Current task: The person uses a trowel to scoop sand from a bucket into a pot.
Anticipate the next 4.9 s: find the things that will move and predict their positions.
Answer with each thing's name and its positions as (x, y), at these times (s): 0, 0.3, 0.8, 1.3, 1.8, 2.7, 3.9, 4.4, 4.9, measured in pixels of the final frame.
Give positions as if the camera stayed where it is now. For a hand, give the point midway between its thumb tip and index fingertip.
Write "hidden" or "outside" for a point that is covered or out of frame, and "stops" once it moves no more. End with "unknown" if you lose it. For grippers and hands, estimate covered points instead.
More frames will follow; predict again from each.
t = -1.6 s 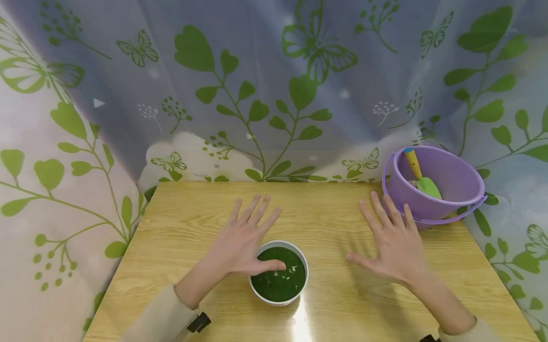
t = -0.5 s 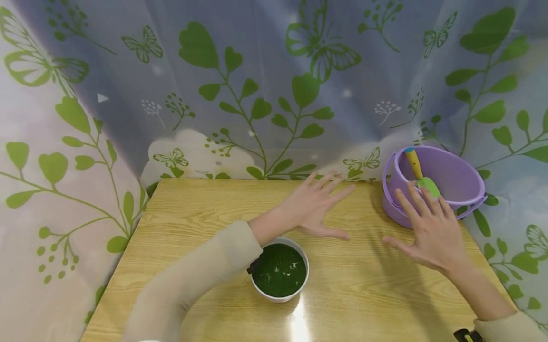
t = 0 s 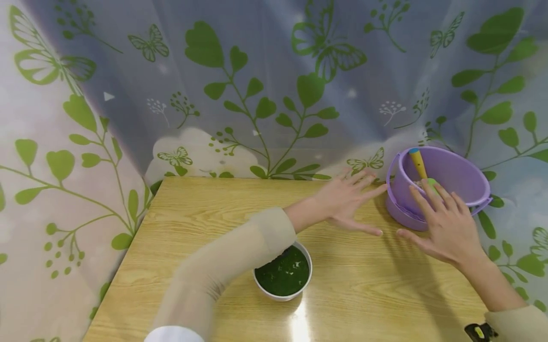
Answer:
purple plastic bucket: (439, 186) (439, 186) (439, 186) (439, 186) (440, 186) (439, 185) (422, 188) (412, 190) (406, 193)
green trowel with yellow handle: (425, 179) (425, 179) (425, 179) (425, 179) (425, 179) (424, 178) (408, 181) (399, 183) (392, 184)
left hand: (380, 205) (390, 205) (408, 204) (415, 204) (414, 206) (413, 206) (395, 207) (386, 209) (376, 213)
right hand: (398, 208) (407, 206) (421, 207) (433, 199) (436, 192) (435, 193) (417, 197) (406, 200) (399, 202)

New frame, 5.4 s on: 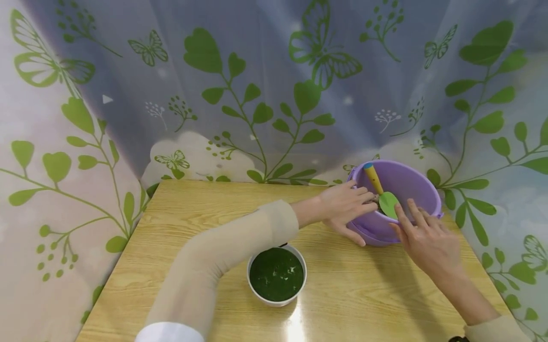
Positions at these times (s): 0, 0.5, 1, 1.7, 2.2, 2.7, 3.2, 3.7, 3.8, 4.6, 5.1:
purple plastic bucket: (394, 200) (385, 202) (378, 204) (369, 205) (358, 204) (356, 204) (354, 205) (353, 205) (351, 205) (342, 205) (343, 205)
green trowel with yellow handle: (382, 193) (374, 195) (368, 196) (358, 197) (348, 197) (348, 196) (347, 197) (346, 197) (343, 197) (335, 197) (335, 198)
left hand: (364, 222) (357, 225) (347, 226) (337, 227) (328, 226) (328, 222) (322, 213) (319, 214) (317, 214) (311, 214) (315, 196)
right hand: (388, 211) (379, 213) (369, 216) (360, 216) (350, 216) (354, 218) (363, 211) (364, 210) (362, 210) (352, 210) (350, 202)

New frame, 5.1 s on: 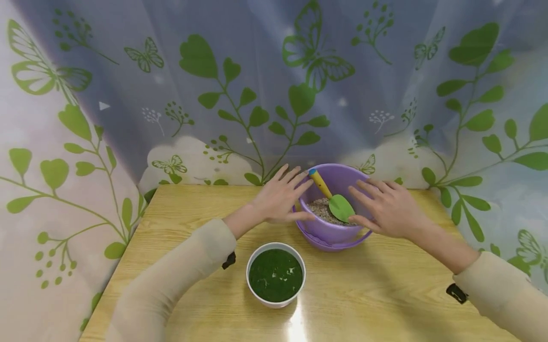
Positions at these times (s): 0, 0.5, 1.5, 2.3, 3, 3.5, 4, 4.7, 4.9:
green trowel with yellow handle: (331, 198) (331, 198) (333, 198) (336, 194) (341, 195) (343, 192) (347, 191) stops
right hand: (346, 202) (347, 199) (328, 195) (328, 188) (332, 188) (338, 184) (342, 184) (349, 182) (348, 182)

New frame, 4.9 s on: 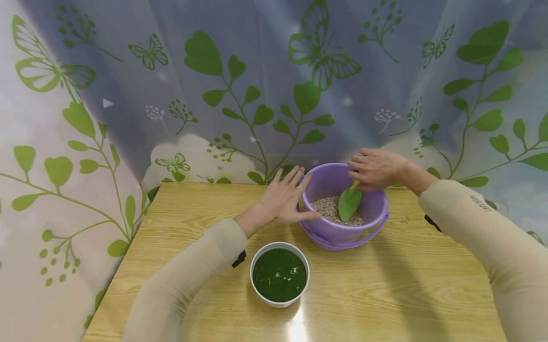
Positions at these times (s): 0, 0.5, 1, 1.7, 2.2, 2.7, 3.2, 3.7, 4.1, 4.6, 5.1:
green trowel with yellow handle: (354, 188) (350, 185) (347, 179) (349, 181) (349, 185) (347, 189) (347, 197) (347, 199) (345, 203) stops
right hand: (353, 181) (350, 177) (348, 171) (348, 174) (349, 178) (346, 183) (345, 191) (347, 193) (346, 197) stops

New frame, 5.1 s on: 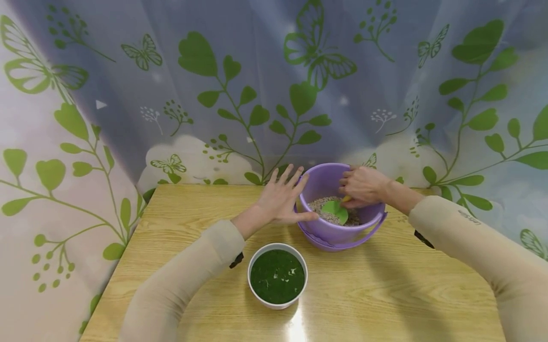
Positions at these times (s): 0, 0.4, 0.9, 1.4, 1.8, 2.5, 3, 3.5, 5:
green trowel with yellow handle: (341, 204) (342, 205) (341, 206) (344, 203) (344, 202) (344, 199) (346, 198) (347, 195) (350, 196)
right hand: (342, 199) (344, 201) (345, 201) (348, 199) (348, 197) (350, 195) (350, 193) (352, 191) (356, 192)

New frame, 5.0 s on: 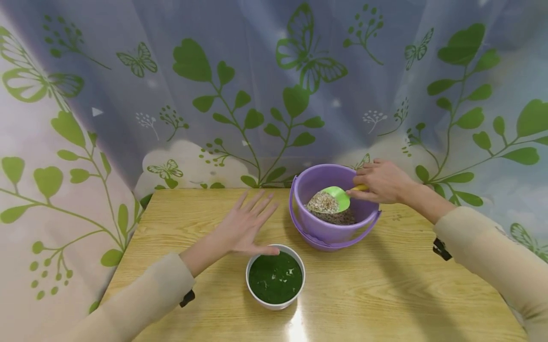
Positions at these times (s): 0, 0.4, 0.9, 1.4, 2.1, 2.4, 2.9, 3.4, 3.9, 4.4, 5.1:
green trowel with yellow handle: (344, 196) (344, 197) (342, 201) (334, 207) (320, 225) (315, 228) (306, 237) (297, 245) (292, 246) (288, 249) (284, 249)
left hand: (279, 222) (271, 235) (263, 252) (263, 261) stops
right hand: (350, 192) (351, 193) (351, 196) (342, 202) (328, 215) (324, 219) (316, 226) (308, 233) (300, 233) (296, 235) (290, 236)

